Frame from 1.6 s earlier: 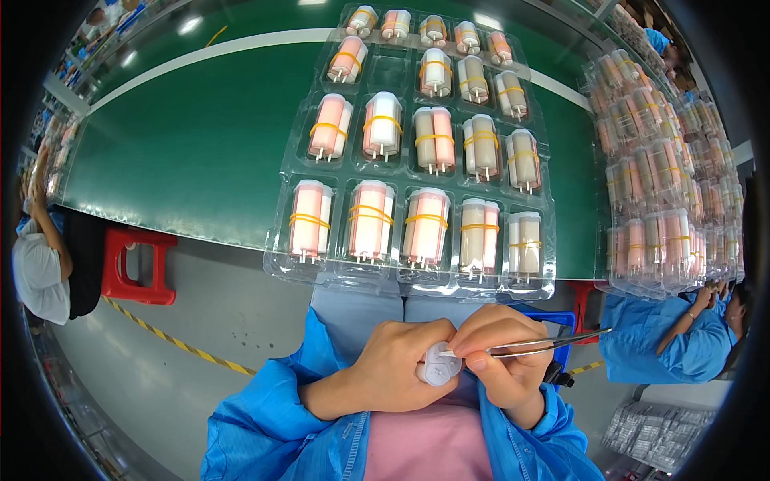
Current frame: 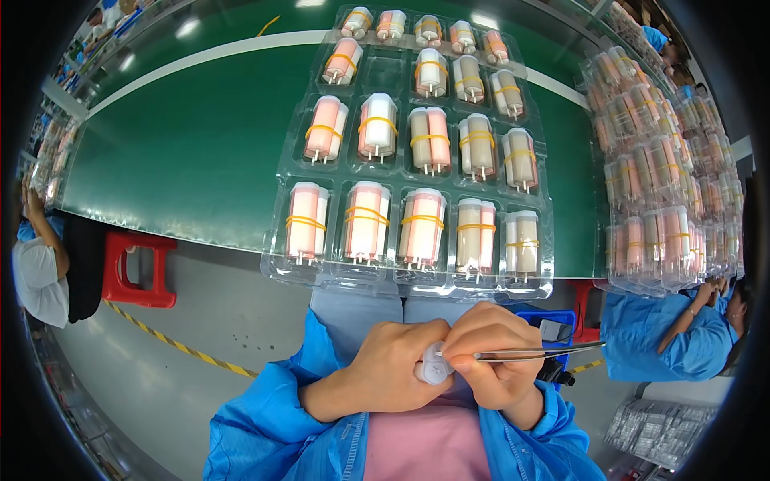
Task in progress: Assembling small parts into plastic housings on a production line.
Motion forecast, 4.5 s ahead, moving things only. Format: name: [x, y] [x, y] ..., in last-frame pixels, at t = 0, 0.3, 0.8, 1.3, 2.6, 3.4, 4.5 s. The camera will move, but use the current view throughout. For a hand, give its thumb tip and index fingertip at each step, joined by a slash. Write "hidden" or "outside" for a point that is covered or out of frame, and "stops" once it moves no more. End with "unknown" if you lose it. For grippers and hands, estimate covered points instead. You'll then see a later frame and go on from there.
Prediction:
metal tweezers with white tips: [525, 354] [515, 374] [546, 342] [518, 368] [538, 332] [517, 366] [517, 371]
left hand: [453, 370]/[447, 350] [449, 358]/[441, 342] [456, 366]/[446, 351] [456, 370]/[448, 349] [462, 366]/[459, 328] [455, 354]/[443, 339] [450, 350]/[440, 338]
right hand: [448, 360]/[453, 352] [439, 360]/[446, 354] [490, 354]/[490, 332] [447, 379]/[450, 350] [504, 347]/[493, 318] [444, 378]/[450, 359] [439, 371]/[446, 362]

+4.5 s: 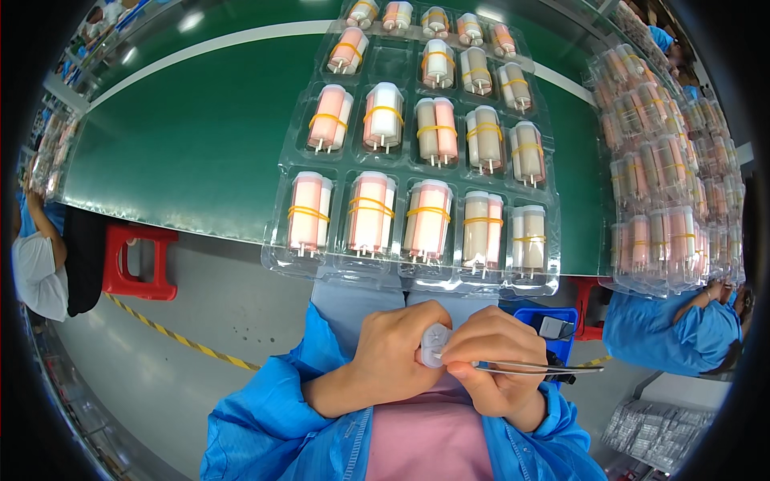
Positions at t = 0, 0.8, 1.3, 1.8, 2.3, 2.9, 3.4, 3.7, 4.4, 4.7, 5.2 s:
metal tweezers with white tips: [522, 368] [542, 346] [533, 356] [523, 375] [534, 352] [533, 349] [533, 355] [531, 356] [538, 349] [546, 342] [533, 363]
banded three-tube bundle with white cap: [434, 345] [437, 342] [437, 348] [436, 350] [441, 363] stops
left hand: [454, 345]/[444, 332] [451, 340]/[441, 329] [457, 357]/[449, 338] [459, 370]/[455, 343] [457, 376]/[456, 352] [455, 374]/[452, 352] [455, 378]/[456, 358] [454, 381]/[461, 357] [450, 372]/[449, 350] stops
right hand: [443, 366]/[451, 357] [479, 357]/[481, 340] [465, 367]/[468, 349] [453, 387]/[455, 362] [460, 363]/[464, 346] [456, 358]/[461, 348] [458, 364]/[462, 353] [454, 364]/[459, 354] [468, 360]/[471, 347] [485, 353]/[486, 335] [458, 365]/[464, 354]

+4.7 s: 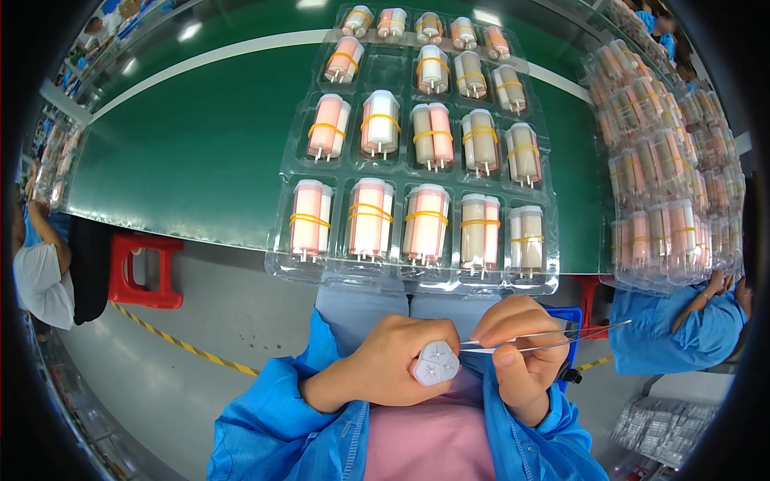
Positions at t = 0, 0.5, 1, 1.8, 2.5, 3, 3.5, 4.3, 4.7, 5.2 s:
metal tweezers with white tips: [545, 340] [532, 361] [530, 367] [519, 376] [542, 353] [532, 356] [528, 368] [560, 338] [547, 327] [533, 366]
banded three-tube bundle with white cap: [436, 363] [438, 364] [439, 366] [441, 355] [437, 362] [439, 364] [439, 360] [446, 361] [449, 350] [441, 350]
left hand: [450, 378]/[452, 356] [453, 377]/[455, 354] [454, 378]/[453, 356] [449, 354]/[443, 338] [455, 383]/[454, 362] [456, 383]/[456, 363] [457, 372]/[453, 350] [462, 362]/[452, 348] [469, 367]/[464, 340] [469, 360]/[456, 334]
right hand: [485, 353]/[486, 335] [458, 365]/[463, 354] [455, 368]/[459, 357] [450, 361]/[455, 351] [470, 362]/[474, 345] [458, 362]/[464, 353] [451, 362]/[456, 352] [486, 351]/[490, 337] [495, 339]/[496, 313] [467, 374]/[470, 350]

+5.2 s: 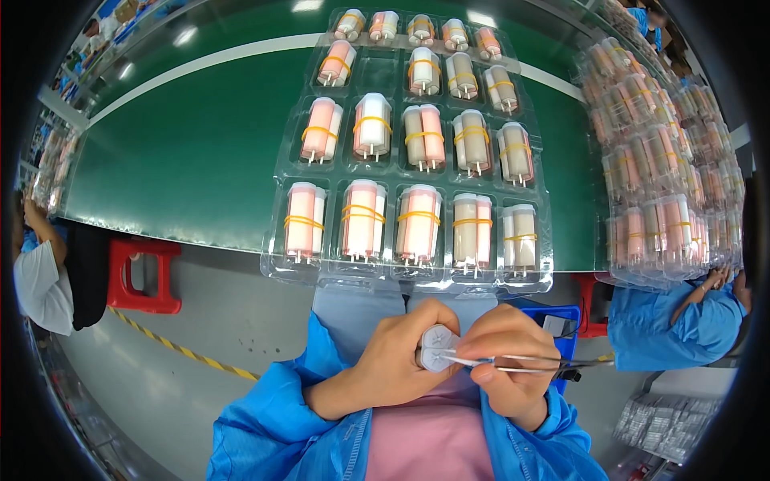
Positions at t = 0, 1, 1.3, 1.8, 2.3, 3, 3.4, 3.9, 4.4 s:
metal tweezers with white tips: [528, 363] [525, 357] [524, 366] [528, 355] [549, 334] [544, 340] [526, 359] [524, 365] [522, 374]
left hand: [465, 359]/[452, 333] [458, 357]/[451, 338] [456, 356]/[447, 337] [452, 352]/[445, 333] [458, 356]/[448, 344] [463, 371]/[453, 354] [460, 365]/[452, 341] [459, 366]/[449, 339] [454, 354]/[447, 334]
right hand: [462, 372]/[465, 348] [451, 368]/[456, 360] [444, 368]/[449, 360] [454, 368]/[459, 353] [497, 347]/[494, 330] [488, 354]/[486, 336] [447, 370]/[452, 357] [443, 369]/[451, 357] [439, 368]/[447, 358]

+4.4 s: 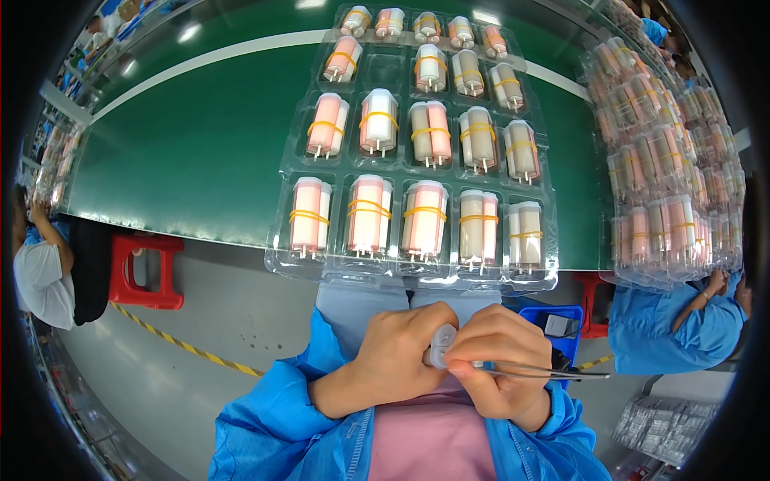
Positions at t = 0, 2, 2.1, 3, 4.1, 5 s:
metal tweezers with white tips: [527, 372] [522, 368] [519, 372] [567, 329] [565, 345] [527, 403]
left hand: [458, 352]/[451, 331] [448, 347]/[448, 325] [447, 344]/[447, 323] [469, 352]/[454, 337] [469, 362]/[459, 350] [461, 353]/[455, 337]
right hand: [444, 365]/[452, 355] [448, 359]/[456, 350] [447, 358]/[455, 349] [516, 339]/[512, 318] [518, 353]/[517, 329] [441, 389]/[456, 372]

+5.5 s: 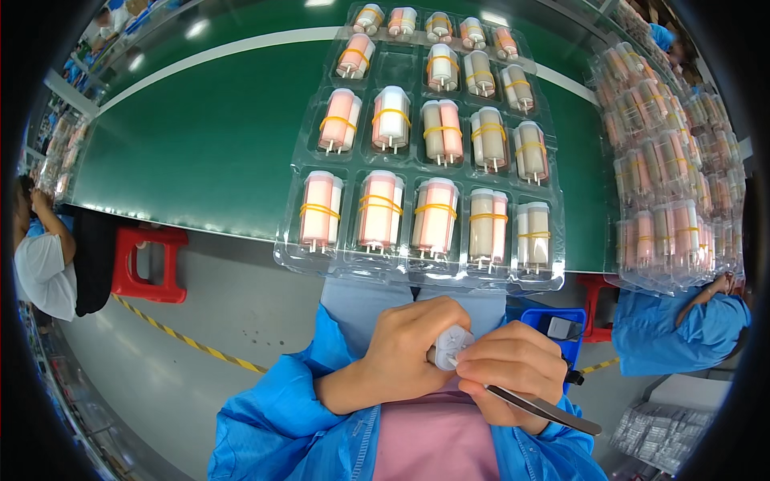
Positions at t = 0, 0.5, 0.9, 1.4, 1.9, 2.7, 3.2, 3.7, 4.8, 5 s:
metal tweezers with white tips: [529, 404] [535, 388] [570, 337] [536, 353] [592, 235] [589, 233] [613, 239] [543, 339] [515, 343] [516, 340]
banded three-tube bundle with white cap: [450, 349] [450, 347] [456, 337] [450, 333] [394, 86] [399, 61] stops
banded three-tube bundle with white cap: [443, 67] [443, 67] [443, 67] [443, 67] [443, 67] [452, 63] [415, 330] [433, 338] stops
left hand: [461, 351]/[462, 331] [460, 346]/[460, 327] [466, 341]/[462, 324] [471, 348]/[463, 320] [416, 109]/[390, 59] [463, 88]/[451, 43] [452, 356]/[448, 323] [461, 347]/[447, 331] [455, 334]/[442, 320] [455, 334]/[441, 321]
right hand: [450, 379]/[464, 365] [458, 373]/[467, 358] [529, 341]/[521, 321] [480, 354]/[482, 326] [567, 225]/[568, 210] [564, 224]/[569, 211] [602, 229]/[596, 220] [486, 361]/[487, 327] [442, 351]/[449, 333] [444, 350]/[451, 335]

